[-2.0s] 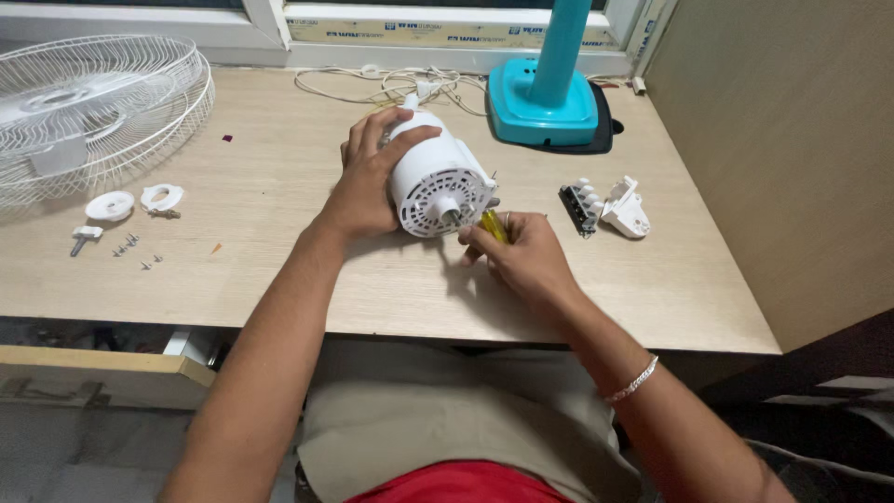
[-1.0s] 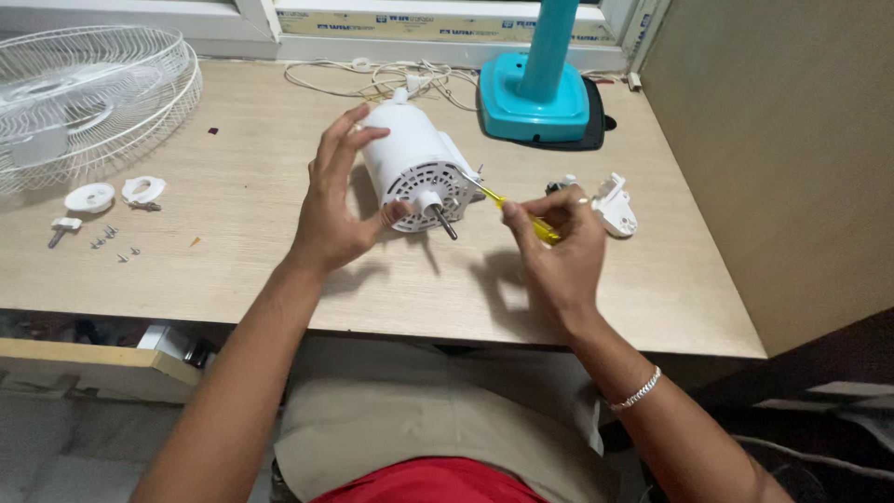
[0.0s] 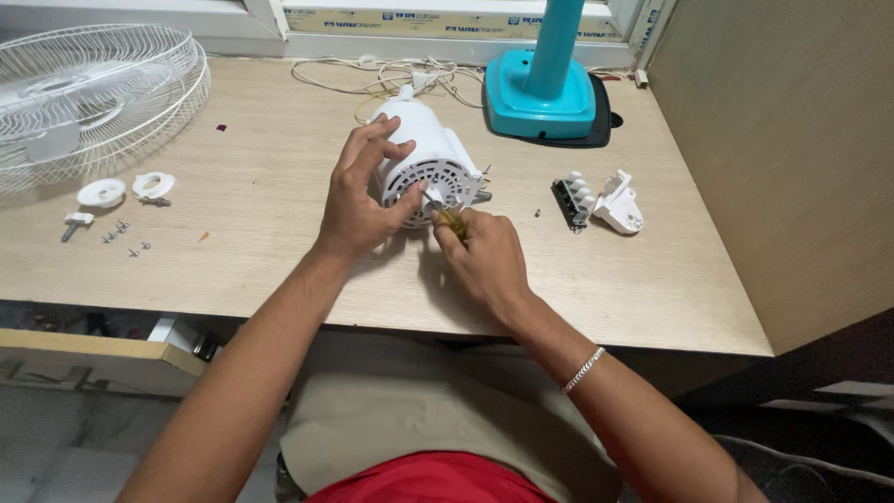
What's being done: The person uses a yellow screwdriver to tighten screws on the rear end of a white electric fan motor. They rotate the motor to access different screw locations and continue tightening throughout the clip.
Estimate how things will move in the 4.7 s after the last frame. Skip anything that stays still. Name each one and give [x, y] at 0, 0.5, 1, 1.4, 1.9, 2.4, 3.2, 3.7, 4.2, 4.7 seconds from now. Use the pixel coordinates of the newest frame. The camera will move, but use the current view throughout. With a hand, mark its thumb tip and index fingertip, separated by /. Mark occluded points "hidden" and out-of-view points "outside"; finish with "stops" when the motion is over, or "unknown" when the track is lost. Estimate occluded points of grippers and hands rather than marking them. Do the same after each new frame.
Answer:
yellow screwdriver: [451, 221] [445, 231] [507, 202] [495, 202] [487, 200] [480, 203] [482, 208] [482, 207] [495, 194] [494, 201]
left hand: [422, 187]/[411, 158] [417, 185]/[411, 150] [409, 187]/[400, 147] [409, 187]/[403, 146] [386, 180]/[371, 149] [403, 185]/[382, 179] [389, 187]/[382, 181] [390, 187]/[384, 188] stops
right hand: [440, 223]/[443, 243] [419, 233]/[434, 249] [492, 206]/[499, 185] [479, 207]/[488, 189] [468, 198]/[476, 193] [471, 207]/[466, 192] [463, 202]/[466, 193] [462, 200]/[463, 193] [468, 194]/[470, 192] [465, 196]/[465, 187]

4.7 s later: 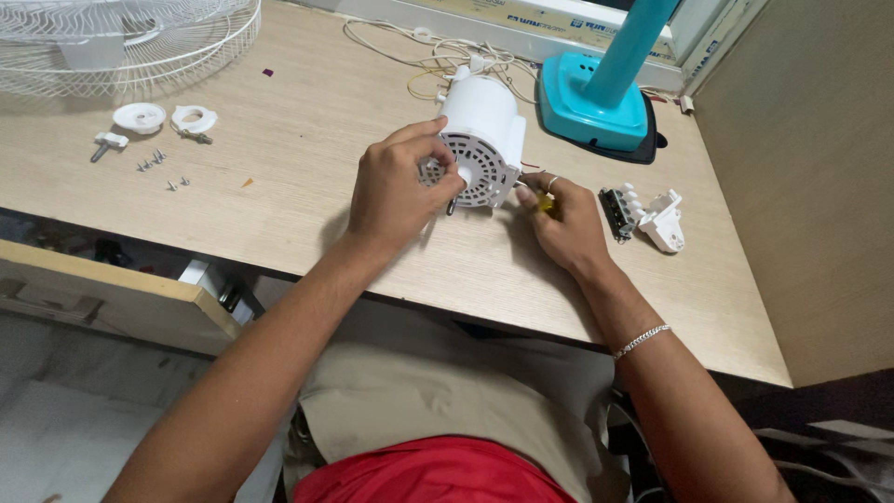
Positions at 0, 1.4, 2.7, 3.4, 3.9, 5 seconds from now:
left hand: [454, 171]/[448, 168] [473, 179]/[463, 174] [472, 170]/[464, 158] [470, 170]/[469, 154] [470, 170]/[468, 155] [469, 171]/[464, 163]

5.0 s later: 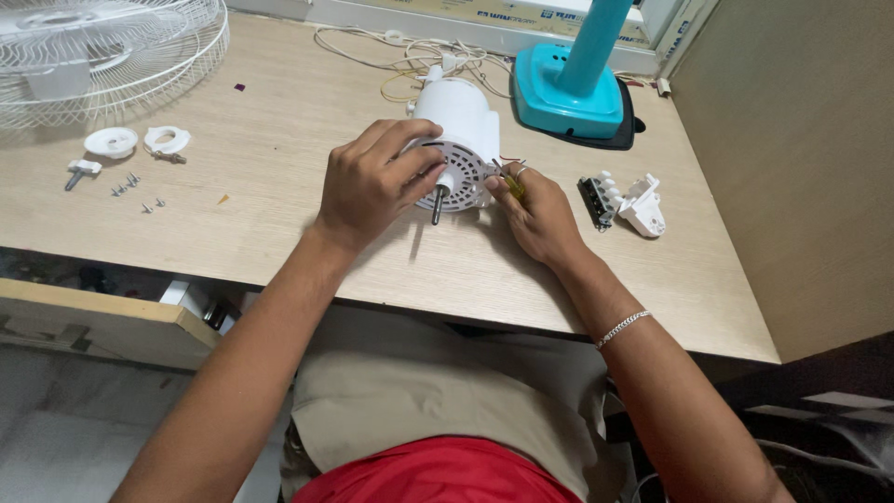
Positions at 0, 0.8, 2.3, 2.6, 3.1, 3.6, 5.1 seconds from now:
yellow screwdriver: [511, 184] [513, 185] [512, 186] [512, 189] [510, 187] [515, 185] [470, 210]
left hand: [440, 168]/[433, 161] [442, 166]/[438, 164] [439, 164]/[432, 160] [437, 160]/[411, 156] [419, 157]/[399, 128] [446, 180]/[461, 219] [467, 201]/[482, 224]
right hand: [489, 179]/[492, 188] [489, 179]/[493, 189] [487, 182]/[489, 185] [488, 180]/[486, 180] [487, 183]/[487, 182] [492, 181]/[494, 175] [483, 195]/[486, 157]

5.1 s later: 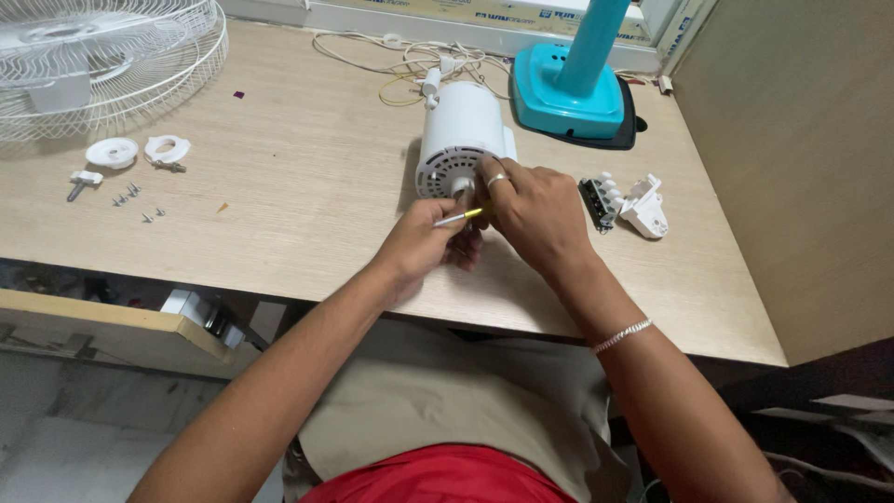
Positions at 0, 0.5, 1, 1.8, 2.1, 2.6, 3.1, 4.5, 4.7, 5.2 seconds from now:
white electric fan motor: [461, 144] [467, 146] [459, 167] [465, 197] [467, 201] [468, 216] [470, 228] [469, 242] stops
yellow screwdriver: [472, 214] [569, 167] [570, 167] [572, 194] [569, 213] [572, 222] [549, 234] [552, 253] [551, 241] [548, 236]
left hand: [469, 205]/[484, 228] [475, 223]/[463, 182] [464, 168]/[462, 177] [473, 158]/[477, 167] [487, 155]/[471, 181] [467, 179]/[467, 203] [478, 208]/[480, 216] [494, 229]/[493, 233] [489, 240]/[485, 246] [487, 230]/[486, 242]
right hand: [485, 198]/[487, 160] [546, 147]/[556, 148] [536, 149]/[536, 164] [526, 176]/[529, 171] [527, 203]/[533, 203] [528, 216]/[527, 216] [509, 230]/[516, 225] [511, 250]/[517, 240] [509, 248]/[520, 237] [508, 259]/[519, 222]

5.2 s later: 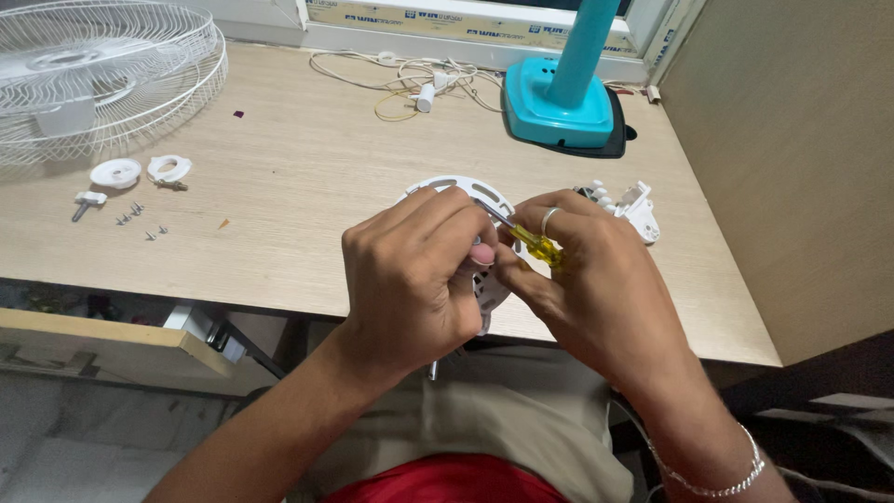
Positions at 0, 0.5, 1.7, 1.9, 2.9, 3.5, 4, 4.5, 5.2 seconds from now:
yellow screwdriver: [532, 242] [596, 211] [596, 203] [555, 229] [546, 235] [587, 213] [555, 240] [551, 242] [549, 257]
right hand: [495, 265]/[505, 229] [565, 230]/[574, 162] [565, 213]/[614, 129] [541, 247]/[594, 154] [519, 250]/[554, 179] [561, 218]/[605, 122] [540, 250]/[573, 183] [533, 252]/[557, 192] [527, 263]/[554, 212]

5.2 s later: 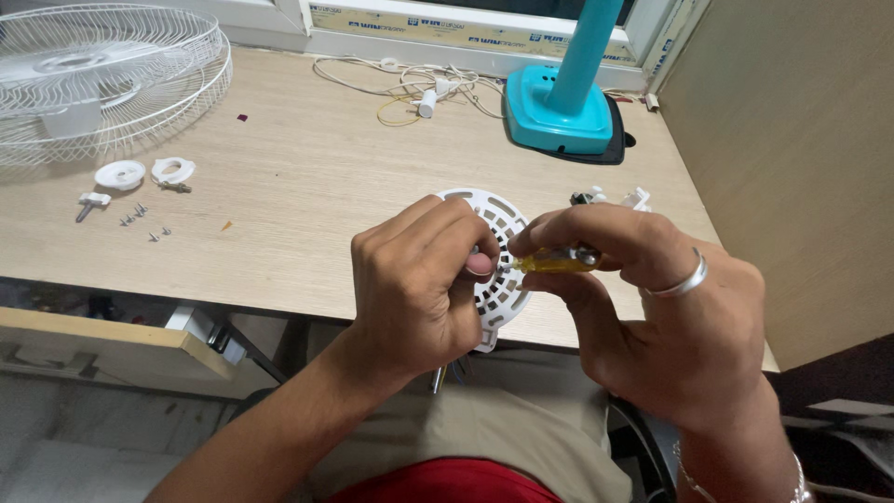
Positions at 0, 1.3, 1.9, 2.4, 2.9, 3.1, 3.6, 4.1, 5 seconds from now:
yellow screwdriver: [549, 261] [527, 266] [532, 275] [530, 274] [530, 276] [530, 277] [628, 210] hidden hidden
left hand: [463, 248]/[472, 263] [462, 247]/[475, 256] [469, 252]/[475, 259] [472, 249]/[475, 258] [469, 249]/[474, 258] [466, 250]/[472, 257] [459, 249]/[469, 260] [462, 249]/[468, 254] [478, 225]/[490, 218]
right hand: [527, 267]/[554, 218] [540, 254]/[519, 226] [535, 260]/[526, 235] [533, 256]/[527, 232] [510, 278]/[517, 250] [513, 288]/[518, 250] [581, 222]/[574, 191] [497, 290]/[517, 269] [514, 254]/[515, 223]

